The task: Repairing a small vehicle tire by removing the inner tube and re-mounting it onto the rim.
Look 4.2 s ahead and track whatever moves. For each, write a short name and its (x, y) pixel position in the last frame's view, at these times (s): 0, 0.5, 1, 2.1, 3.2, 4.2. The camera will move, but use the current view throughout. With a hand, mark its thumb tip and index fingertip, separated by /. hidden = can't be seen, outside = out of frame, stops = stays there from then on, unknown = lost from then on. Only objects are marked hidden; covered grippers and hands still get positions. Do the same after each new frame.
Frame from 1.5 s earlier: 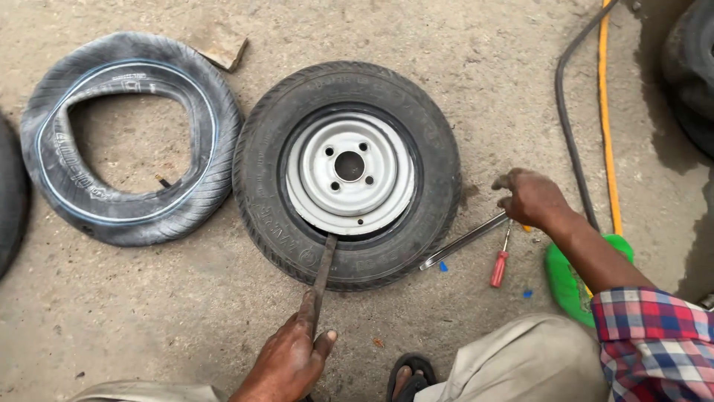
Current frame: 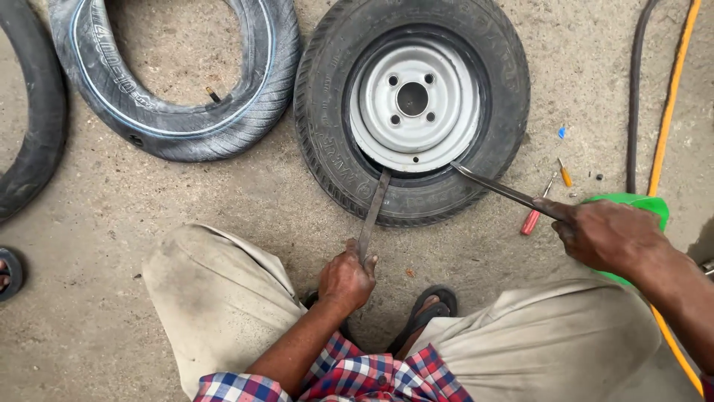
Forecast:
flat dark tire lever: (373, 218) (379, 217) (370, 219) (360, 221) (355, 213) (351, 207)
shiny curved tire lever: (513, 194) (492, 179) (501, 191) (499, 195) (450, 181) (508, 192)
left hand: (374, 259)/(353, 245) (373, 260)/(351, 240) (368, 256)/(343, 241) (358, 253)/(342, 242) (364, 254)/(347, 251) (360, 241)/(342, 239)
right hand: (568, 223)/(545, 198) (534, 194)/(535, 200) (531, 225)/(524, 202) (534, 227)/(532, 205) (514, 232)/(511, 222) (541, 227)/(530, 204)

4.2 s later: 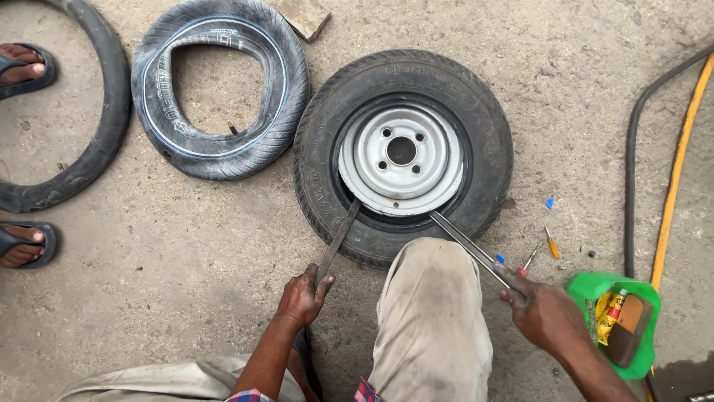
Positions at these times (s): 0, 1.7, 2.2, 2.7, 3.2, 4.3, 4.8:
gray inner tube with blue stripe: (220, 88) (220, 88) (220, 89) (193, 48) (355, 41) (412, 158) (415, 166)
flat dark tire lever: (336, 246) (323, 180) (348, 202) (348, 202) hidden hidden hidden
shiny curved tire lever: (480, 257) (437, 237) (437, 237) (437, 237) (437, 237) hidden hidden
left hand: (331, 277)/(318, 273) (339, 158)/(301, 175) (235, 159)/(231, 169) (182, 81)/(189, 76) (288, 155)/(289, 130) (358, 200)/(355, 190) (390, 272)/(383, 240)

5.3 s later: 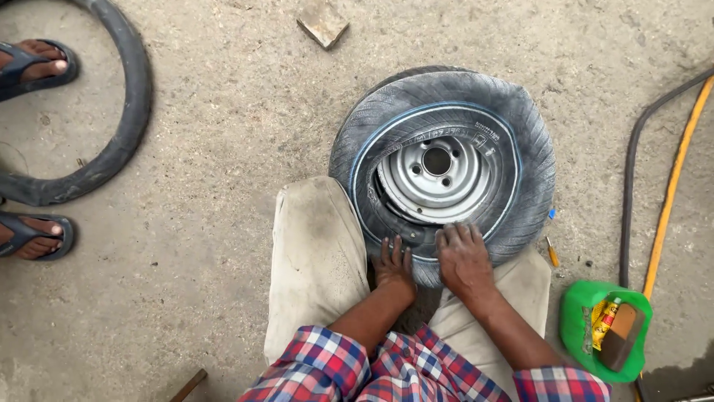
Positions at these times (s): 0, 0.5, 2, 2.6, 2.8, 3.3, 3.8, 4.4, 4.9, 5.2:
gray inner tube with blue stripe: (443, 179) (447, 182) (424, 188) (430, 184) (432, 178) (431, 183) stops
left hand: (414, 287)/(409, 250) (405, 299)/(412, 255) (386, 255)/(380, 259) (398, 227)/(393, 230) (401, 229)/(399, 235) (399, 231)/(397, 234) (392, 233)/(389, 244) (387, 239)/(385, 247) stops
right hand: (442, 246)/(441, 237) (437, 272)/(425, 253) (426, 275)/(408, 247) (412, 259)/(411, 232) (406, 261)/(411, 233) (410, 250)/(419, 245) (411, 246)/(410, 251) (411, 246)/(409, 246) stops

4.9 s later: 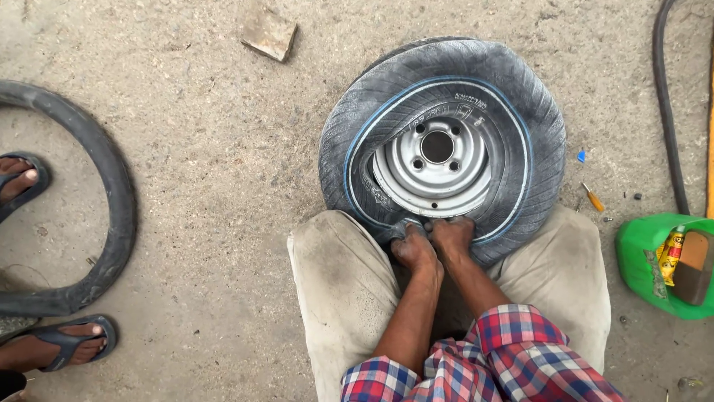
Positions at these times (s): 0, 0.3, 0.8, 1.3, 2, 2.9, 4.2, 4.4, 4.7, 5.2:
gray inner tube with blue stripe: (442, 154) (440, 157) (440, 163) (432, 158) (432, 160) (425, 162) (412, 157) (407, 150) (416, 165) (457, 182)
left hand: (411, 233)/(412, 238) (410, 233)/(412, 235) (401, 221)/(411, 221) (397, 209)/(415, 209) (392, 218)/(412, 219) (397, 200)/(408, 207) (409, 201)/(414, 195) (406, 203)/(412, 198) (413, 202)/(417, 200) (343, 147)/(320, 136)
right hand: (436, 224)/(432, 227) (434, 224)/(429, 225) (431, 227)/(429, 226) (431, 229)/(431, 226) (429, 225)/(424, 224) (414, 201)/(430, 204) (420, 196)/(430, 200) (418, 191)/(428, 193) (498, 151)/(521, 138) (582, 153)/(579, 165)

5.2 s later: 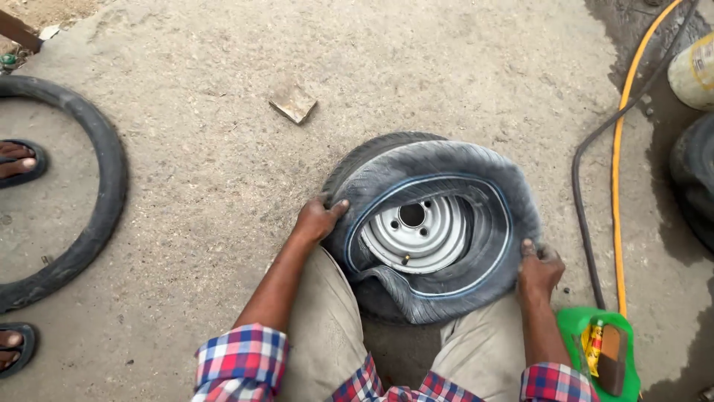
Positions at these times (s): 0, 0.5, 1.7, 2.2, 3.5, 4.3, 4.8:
gray inner tube with blue stripe: (433, 231) (404, 217) (441, 211) (441, 211) (422, 222) (420, 217) (421, 207)
left hand: (340, 197)/(320, 187) (363, 179)/(335, 157) unknown
right hand: (523, 235)/(522, 244) (467, 215)/(496, 182) unknown

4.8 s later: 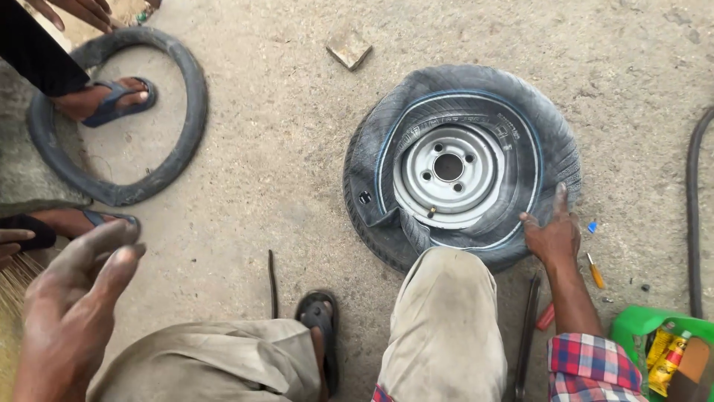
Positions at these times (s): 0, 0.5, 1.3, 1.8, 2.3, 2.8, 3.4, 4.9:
gray inner tube with blue stripe: (463, 168) (458, 168) (455, 159) (456, 171) (468, 174) (464, 183) (473, 179) (450, 161)
black tire on silver rim: (447, 174) (447, 174) (445, 166) (447, 175) (455, 178) (459, 186) stops
left hand: (139, 252)/(131, 231) (365, 157)/(335, 145) (377, 129)/(369, 127) (380, 130)/(369, 130) (377, 124)/(362, 133) (330, 122)/(322, 120) (260, 219)/(228, 195) (267, 218)/(233, 195)
right hand: (526, 219)/(569, 187) (514, 217)/(561, 170) (512, 193)/(558, 175) (515, 192)/(563, 175) (550, 199)/(540, 212) (468, 229)/(508, 217) (433, 241)/(455, 223) (409, 187)/(424, 188)

